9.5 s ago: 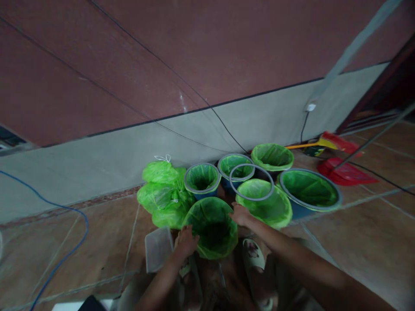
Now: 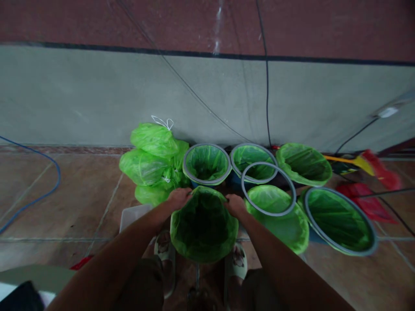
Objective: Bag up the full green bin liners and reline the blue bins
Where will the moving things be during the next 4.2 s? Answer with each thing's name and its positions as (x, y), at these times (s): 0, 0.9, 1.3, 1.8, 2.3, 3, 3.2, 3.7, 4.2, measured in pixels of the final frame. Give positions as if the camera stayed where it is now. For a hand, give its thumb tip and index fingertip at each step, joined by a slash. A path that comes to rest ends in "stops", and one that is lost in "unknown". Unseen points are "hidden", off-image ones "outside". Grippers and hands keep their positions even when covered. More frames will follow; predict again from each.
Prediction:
left hand: (191, 196)/(191, 196) (200, 188)/(199, 196) (194, 197)/(198, 194) (200, 193)/(200, 187) (198, 194)/(200, 193) (196, 197)/(199, 194) (200, 198)/(202, 192) (202, 195)/(203, 192) (184, 192)/(184, 189)
right hand: (224, 203)/(225, 203) (213, 189)/(213, 193) (217, 196)/(212, 195) (213, 197)/(212, 189) (213, 194)/(208, 190) (210, 193)/(207, 192) (211, 195)/(208, 193) (213, 195)/(212, 195) (225, 207)/(225, 208)

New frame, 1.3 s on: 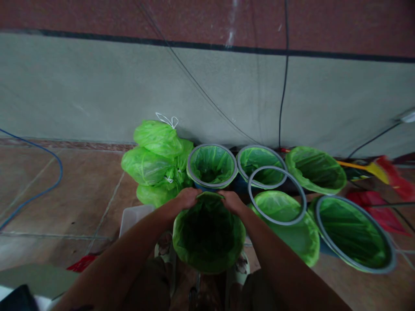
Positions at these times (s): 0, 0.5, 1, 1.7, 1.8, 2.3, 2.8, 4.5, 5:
left hand: (197, 201)/(202, 198) (204, 197)/(204, 190) (202, 197)/(204, 197) (200, 200)/(203, 198) (204, 202)/(206, 195) (206, 199)/(207, 195) (187, 196)/(187, 192) (166, 201)/(168, 203) (179, 220)/(177, 221)
right hand: (221, 200)/(216, 198) (217, 201)/(216, 193) (217, 198)/(212, 194) (214, 197)/(211, 195) (216, 199)/(213, 196) (218, 199)/(216, 199) (230, 212)/(230, 213) (256, 204)/(257, 202) (270, 214)/(263, 212)

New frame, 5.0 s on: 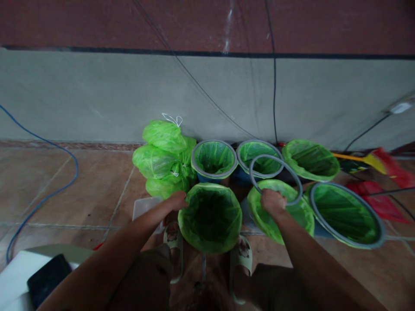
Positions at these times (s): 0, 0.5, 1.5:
grey plastic bin ring: (276, 181) (227, 188) (213, 212)
left hand: (186, 206)/(185, 207) (183, 182)/(178, 184) unknown
right hand: (267, 198)/(262, 198) (235, 220)/(230, 224) (243, 207)/(242, 207)

